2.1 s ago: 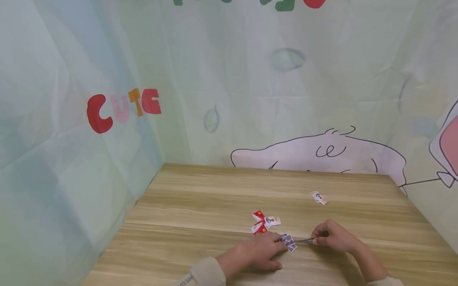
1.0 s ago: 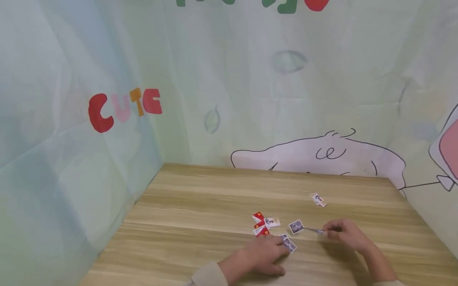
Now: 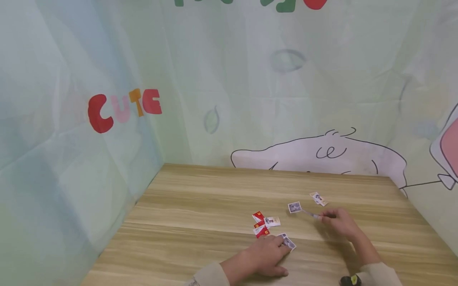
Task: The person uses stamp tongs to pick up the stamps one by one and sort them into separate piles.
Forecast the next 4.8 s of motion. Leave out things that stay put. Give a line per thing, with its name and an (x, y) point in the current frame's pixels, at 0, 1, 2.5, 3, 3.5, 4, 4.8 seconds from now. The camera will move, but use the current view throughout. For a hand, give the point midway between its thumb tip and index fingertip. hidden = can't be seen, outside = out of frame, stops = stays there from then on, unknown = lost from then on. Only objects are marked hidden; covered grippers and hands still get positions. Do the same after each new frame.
metal stamp tongs: (311, 214) (304, 209) (303, 203) (304, 207) (304, 210) (304, 218) (307, 232)
dark blue stamp: (295, 207) (288, 199) stops
right hand: (309, 216) (300, 209) (300, 207) (301, 211) (300, 215) (302, 221) (305, 234)

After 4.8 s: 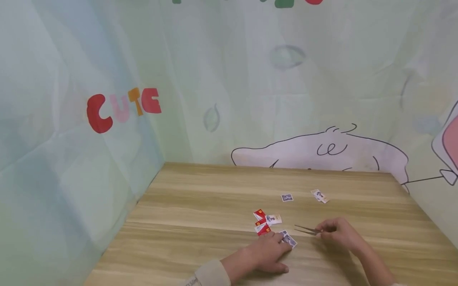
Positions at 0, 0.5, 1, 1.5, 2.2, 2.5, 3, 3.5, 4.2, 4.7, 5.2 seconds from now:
metal stamp tongs: (308, 230) (309, 240) (310, 248) (308, 246) (307, 240) (308, 245) (307, 242) (313, 240) (318, 231) (317, 225) (314, 220)
dark blue stamp: (290, 241) (290, 241) (290, 241) (290, 241) (290, 241) (288, 239) (288, 238) (294, 235) (298, 223) (297, 215) (296, 210)
left hand: (281, 256) (280, 255) (279, 255) (280, 255) (280, 254) (280, 254) (280, 255) (277, 256) (272, 244) (265, 238) (261, 231)
right hand: (306, 232) (309, 241) (310, 247) (308, 246) (306, 241) (307, 244) (304, 241) (310, 241) (313, 233) (313, 226) (310, 221)

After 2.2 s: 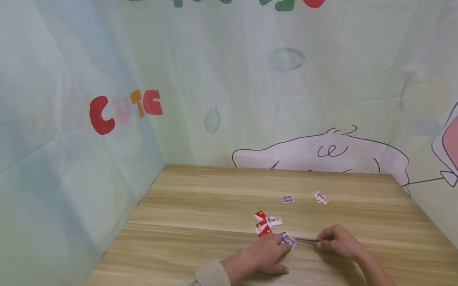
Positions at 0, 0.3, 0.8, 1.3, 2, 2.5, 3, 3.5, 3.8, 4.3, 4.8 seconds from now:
metal stamp tongs: (308, 241) (309, 247) (308, 243) (314, 241) (319, 232) (318, 226) (315, 221) (317, 214) (313, 213) (311, 210) (308, 209)
dark blue stamp: (289, 241) (289, 240) (289, 239) (294, 236) (298, 224) (298, 216) (297, 211) (299, 204) (296, 203) (294, 201) (293, 199)
left hand: (281, 256) (281, 255) (281, 256) (278, 257) (273, 245) (265, 239) (262, 233) stops
right hand: (307, 242) (308, 245) (305, 242) (311, 242) (314, 234) (313, 227) (311, 222) (313, 216) (310, 215) (306, 213) (305, 212)

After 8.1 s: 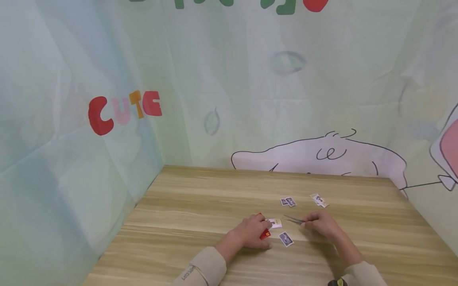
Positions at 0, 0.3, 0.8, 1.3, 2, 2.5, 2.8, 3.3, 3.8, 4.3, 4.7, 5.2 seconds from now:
metal stamp tongs: (296, 220) (293, 222) (292, 225) (292, 223) (293, 224) (294, 223) (298, 224) (305, 224) (311, 224) (318, 222) (324, 221) (330, 218)
cream illustrated stamp: (274, 223) (274, 223) (274, 223) (275, 223) (276, 220) (276, 220) (279, 219) (285, 219) (291, 218) (299, 215) (305, 212) (311, 210)
left hand: (263, 233) (262, 233) (262, 233) (263, 233) (262, 235) (260, 236) (257, 234) (254, 238) (251, 243) (251, 245) (253, 246) (255, 247)
right hand: (294, 223) (292, 224) (291, 225) (289, 224) (290, 223) (292, 224) (295, 225) (302, 226) (308, 226) (315, 223) (321, 221) (326, 220)

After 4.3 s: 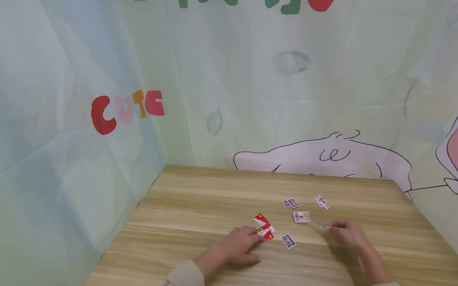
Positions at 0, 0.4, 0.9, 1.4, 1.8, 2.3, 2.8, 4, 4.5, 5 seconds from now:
metal stamp tongs: (321, 224) (327, 223) (333, 220) (339, 219) (342, 217) (345, 216) (346, 215) (347, 217) (345, 214) (338, 213)
cream illustrated stamp: (301, 216) (308, 213) (314, 211) (321, 210) (324, 207) (328, 206) stops
right hand: (318, 225) (324, 223) (329, 222) (336, 222) (338, 220) (342, 220) (343, 219) (344, 221) (341, 218) (334, 219)

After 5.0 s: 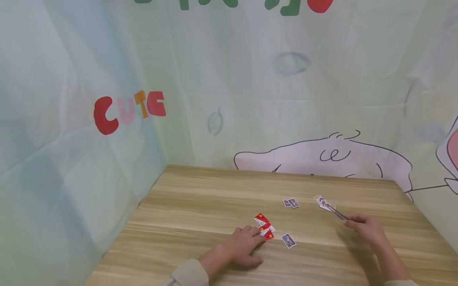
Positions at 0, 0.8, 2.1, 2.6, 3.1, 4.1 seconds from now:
metal stamp tongs: (338, 213) (329, 215) (308, 224) (297, 227) (288, 228) (283, 229)
right hand: (334, 219) (324, 218) (303, 224) (295, 225) (287, 226) (280, 228)

